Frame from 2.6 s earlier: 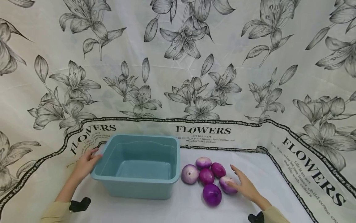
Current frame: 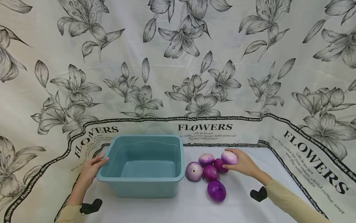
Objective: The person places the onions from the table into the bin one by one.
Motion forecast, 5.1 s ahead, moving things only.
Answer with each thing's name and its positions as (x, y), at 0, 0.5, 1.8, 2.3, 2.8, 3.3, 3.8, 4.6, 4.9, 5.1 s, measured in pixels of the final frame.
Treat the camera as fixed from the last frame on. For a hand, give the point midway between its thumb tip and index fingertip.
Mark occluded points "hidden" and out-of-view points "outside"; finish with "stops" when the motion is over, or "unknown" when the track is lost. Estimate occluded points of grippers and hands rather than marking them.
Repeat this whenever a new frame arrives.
pale purple-and-white onion: (229, 158) (208, 142) (140, 143) (132, 154) (129, 163) (139, 164) stops
right hand: (229, 157) (208, 142) (145, 146) (138, 158) (136, 168) (140, 164) (143, 154) (180, 135) (195, 142) (203, 149)

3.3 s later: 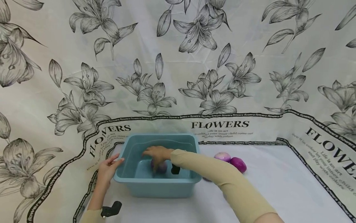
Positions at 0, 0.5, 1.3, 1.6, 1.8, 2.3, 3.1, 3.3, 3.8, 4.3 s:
dark purple onion: (235, 193) (235, 193) (235, 193) (235, 193) (235, 193) (235, 193) (234, 193) (233, 194) (231, 196) (227, 189)
right hand: (154, 163) (157, 154) (196, 135) (211, 142) (220, 149) (232, 175) (233, 193) (232, 195) (229, 197) (227, 190)

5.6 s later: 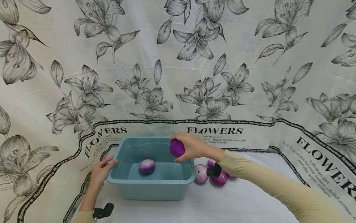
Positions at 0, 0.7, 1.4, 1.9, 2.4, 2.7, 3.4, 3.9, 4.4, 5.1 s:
dark purple onion: (177, 148) (155, 151) (159, 161) (159, 168) (164, 169) stops
pale purple-and-white onion: (201, 173) (201, 173) (201, 173) (201, 173) (201, 173) (201, 173) (201, 173) (201, 173) (198, 176) (202, 158)
right hand: (178, 151) (158, 153) (163, 166) (162, 169) (163, 159) (170, 151) (199, 148) (202, 166) (201, 175) (204, 157)

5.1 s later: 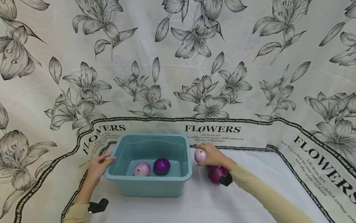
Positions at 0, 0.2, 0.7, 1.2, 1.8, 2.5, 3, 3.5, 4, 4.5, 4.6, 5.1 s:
pale purple-and-white onion: (200, 155) (199, 149) (189, 140) (165, 141) (147, 153) (149, 160) (145, 162) stops
right hand: (201, 155) (200, 149) (190, 141) (167, 143) (152, 154) (154, 161) (155, 156) (164, 143) (193, 137) (211, 154) (213, 158) (217, 168)

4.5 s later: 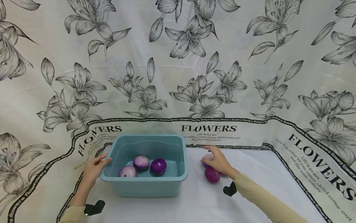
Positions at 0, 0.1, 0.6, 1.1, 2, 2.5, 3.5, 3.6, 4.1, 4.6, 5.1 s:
magenta onion: (212, 174) (212, 174) (212, 173) (211, 173) (209, 169) (205, 149) (151, 145) (149, 147) (150, 157) (149, 160) (155, 169)
right hand: (208, 153) (209, 157) (213, 168) (211, 171) (209, 168) (204, 148) (153, 148) (151, 149) (154, 161) (154, 160) (161, 142)

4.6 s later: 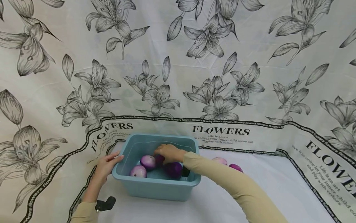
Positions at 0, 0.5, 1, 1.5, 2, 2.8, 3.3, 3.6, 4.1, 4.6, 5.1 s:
magenta onion: (160, 159) (165, 169) stops
magenta onion: (236, 168) (236, 168) (236, 168) (236, 168) (236, 168) (236, 170) (235, 170) (233, 166) (226, 149) (204, 127) (174, 129)
right hand: (164, 159) (173, 142) (198, 129) (219, 141) (233, 159) (236, 169) (234, 169) (232, 164) (224, 147) (202, 125) (174, 128)

